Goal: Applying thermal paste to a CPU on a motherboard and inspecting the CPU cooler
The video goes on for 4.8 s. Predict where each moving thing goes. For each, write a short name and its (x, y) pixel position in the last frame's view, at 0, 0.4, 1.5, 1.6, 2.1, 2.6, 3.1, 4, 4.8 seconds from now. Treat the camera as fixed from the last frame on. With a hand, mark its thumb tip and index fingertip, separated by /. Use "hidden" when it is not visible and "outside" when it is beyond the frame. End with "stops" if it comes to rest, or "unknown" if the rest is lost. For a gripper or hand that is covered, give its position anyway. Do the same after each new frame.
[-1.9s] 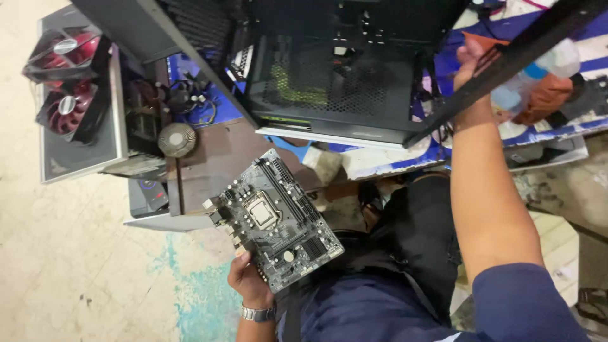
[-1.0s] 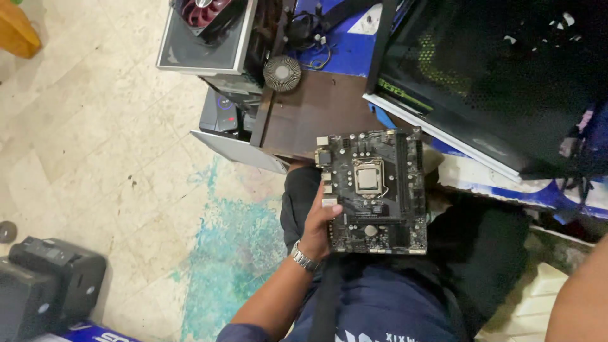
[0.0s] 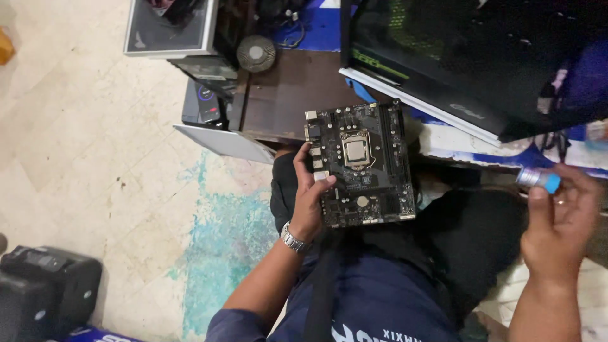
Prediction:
black motherboard with CPU: (361, 166) (368, 165) (384, 182) (382, 185) (390, 189) (415, 186) (425, 185) (422, 179) (415, 184)
small thermal paste jar: (531, 178) (436, 186) (340, 183) (338, 185) (345, 186) (375, 186) (388, 193) (386, 190) (386, 184)
blue jar cap: (552, 182) (453, 186) (497, 158) (516, 163) outside outside hidden hidden hidden
left hand: (332, 178)/(311, 144) (343, 183)/(336, 156) (330, 190)/(343, 177) (328, 192)/(342, 179) (338, 193)/(348, 181) (369, 192)/(378, 177) (375, 200)/(393, 185) (378, 197)/(391, 180) (376, 191)/(388, 175)
right hand: (542, 188)/(565, 170) (446, 199)/(462, 172) (482, 162)/(500, 153) (500, 164)/(519, 159) outside (514, 203)/(536, 194) (391, 198)/(404, 192) (390, 196)/(394, 187) (419, 211)/(418, 190)

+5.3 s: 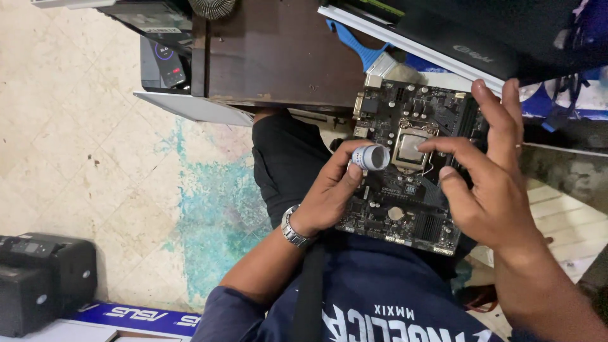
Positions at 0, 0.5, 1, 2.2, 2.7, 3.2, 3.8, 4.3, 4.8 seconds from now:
black motherboard with CPU: (413, 166) (411, 170) (410, 168) (412, 162) (410, 163) (408, 162) (418, 161) (421, 164) (412, 152)
small thermal paste jar: (371, 158) (371, 162) (372, 167) (374, 166) (374, 166) (374, 166) (376, 174) (379, 175) (380, 168)
left hand: (358, 167)/(375, 149) (357, 173)/(374, 152) (358, 179)/(375, 155) (360, 177)/(375, 154) (360, 179)/(375, 155) (360, 178)/(374, 154) (365, 183)/(378, 154) stops
right hand: (451, 168)/(424, 149) (447, 173)/(414, 150) (446, 176)/(415, 150) (456, 168)/(417, 145) (460, 167)/(420, 146) (434, 156)/(410, 140) (397, 199)/(408, 176) (395, 181)/(423, 171) (395, 183)/(403, 172)

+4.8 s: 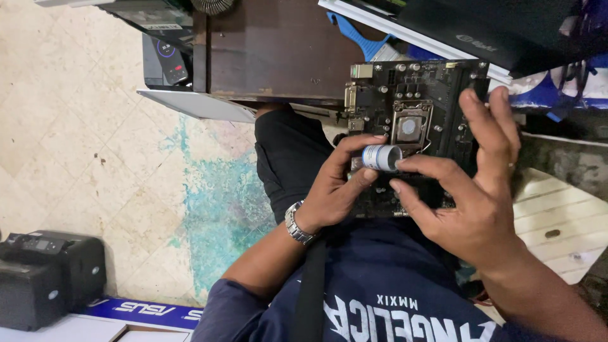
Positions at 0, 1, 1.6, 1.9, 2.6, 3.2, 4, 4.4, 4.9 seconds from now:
black motherboard with CPU: (414, 141) (418, 145) (419, 150) (418, 148) (414, 157) stops
left hand: (372, 172)/(378, 142) (371, 172)/(384, 143) (374, 173)/(386, 145) (373, 174)/(386, 144) (364, 172)/(379, 144) (364, 175)/(378, 146) stops
right hand: (398, 172)/(406, 161) (395, 179)/(394, 165) (416, 195)/(406, 163) (411, 190)/(396, 164) (460, 163)/(433, 144) (450, 161)/(413, 140) (442, 169)/(410, 140) (449, 162)/(409, 135) (445, 162)/(413, 136)

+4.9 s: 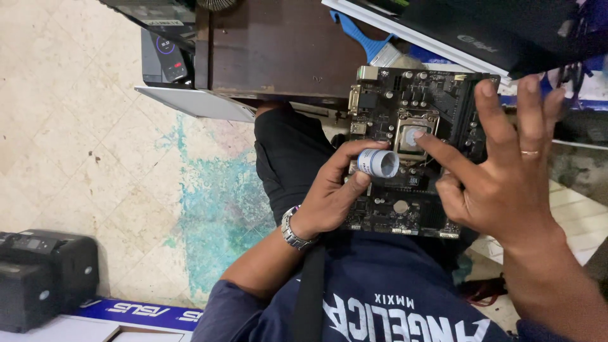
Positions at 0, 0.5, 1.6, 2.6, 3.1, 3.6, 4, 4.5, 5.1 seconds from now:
black motherboard with CPU: (416, 153) (414, 150) (414, 150) (415, 145) (409, 137) (408, 144) (398, 138) (295, 100) (294, 76)
small thermal paste jar: (378, 163) (376, 161) (377, 157) (379, 159) (379, 160) (378, 156) (367, 148) (389, 61) (368, 72)
left hand: (365, 176)/(380, 146) (362, 174)/(377, 145) (362, 173)/(377, 142) (369, 171)/(379, 142) (374, 173)/(382, 144) (371, 167)/(381, 139) (352, 165)/(362, 133) (235, 102)/(220, 72) (253, 66)/(219, 40)
right hand: (447, 162)/(416, 136) (463, 155)/(428, 133) (464, 139)/(421, 128) (423, 187)/(413, 163) (412, 180)/(406, 163) (408, 184)/(440, 138) (366, 168)/(397, 126) (376, 76)/(413, 16) (361, 82)/(378, 40)

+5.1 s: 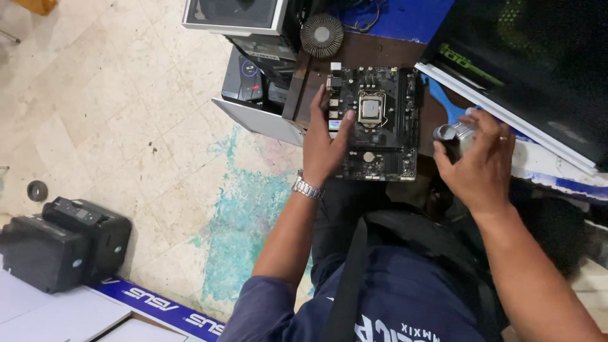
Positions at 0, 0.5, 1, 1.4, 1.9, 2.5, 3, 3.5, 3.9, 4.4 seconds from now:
round finned CPU heatsink: (322, 35) (322, 36) (327, 26) (425, 168) (502, 255) (569, 298) (537, 290) (509, 270) (508, 268) (507, 263)
left hand: (351, 115)/(322, 86) (343, 57)/(318, 34) (344, 52)/outside (403, 178)/(462, 132) (482, 256)/(533, 232) outside/(587, 308) outside/(570, 259) (500, 324)/(518, 235) (498, 327)/(519, 237) (497, 317)/(513, 224)
right hand: (442, 143)/(474, 114) (460, 192)/(495, 171) (494, 215)/(546, 204) (523, 250)/outside (493, 304)/outside (527, 324)/outside (507, 327)/outside outside/(604, 333) outside/(547, 285) (555, 309)/(533, 269)

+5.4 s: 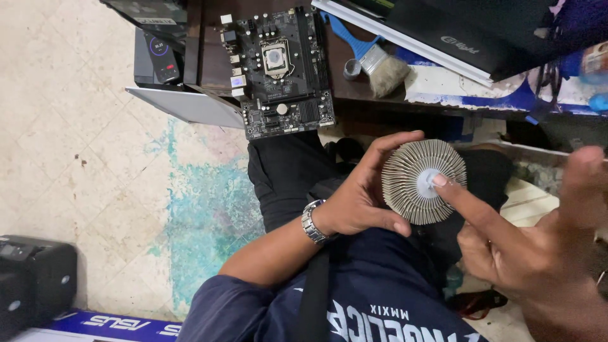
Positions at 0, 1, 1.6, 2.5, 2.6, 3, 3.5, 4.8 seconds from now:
round finned CPU heatsink: (425, 181) (422, 176) (417, 174) (417, 158) (418, 156) (420, 150) (390, 129) (207, 70)
left hand: (403, 231)/(413, 137) (407, 226)/(410, 133) (409, 228)/(401, 139) (410, 204)/(397, 116) (411, 203)/(398, 116) (411, 197)/(397, 110) (387, 172)/(368, 88) (214, 91)/(185, 59)
right hand: (483, 204)/(449, 179) (497, 201)/(461, 175) (482, 195)/(444, 175) (468, 186)/(428, 167) (480, 184)/(437, 165) (473, 180)/(436, 159) (442, 150)/(423, 122) (289, 71)/(260, 54)

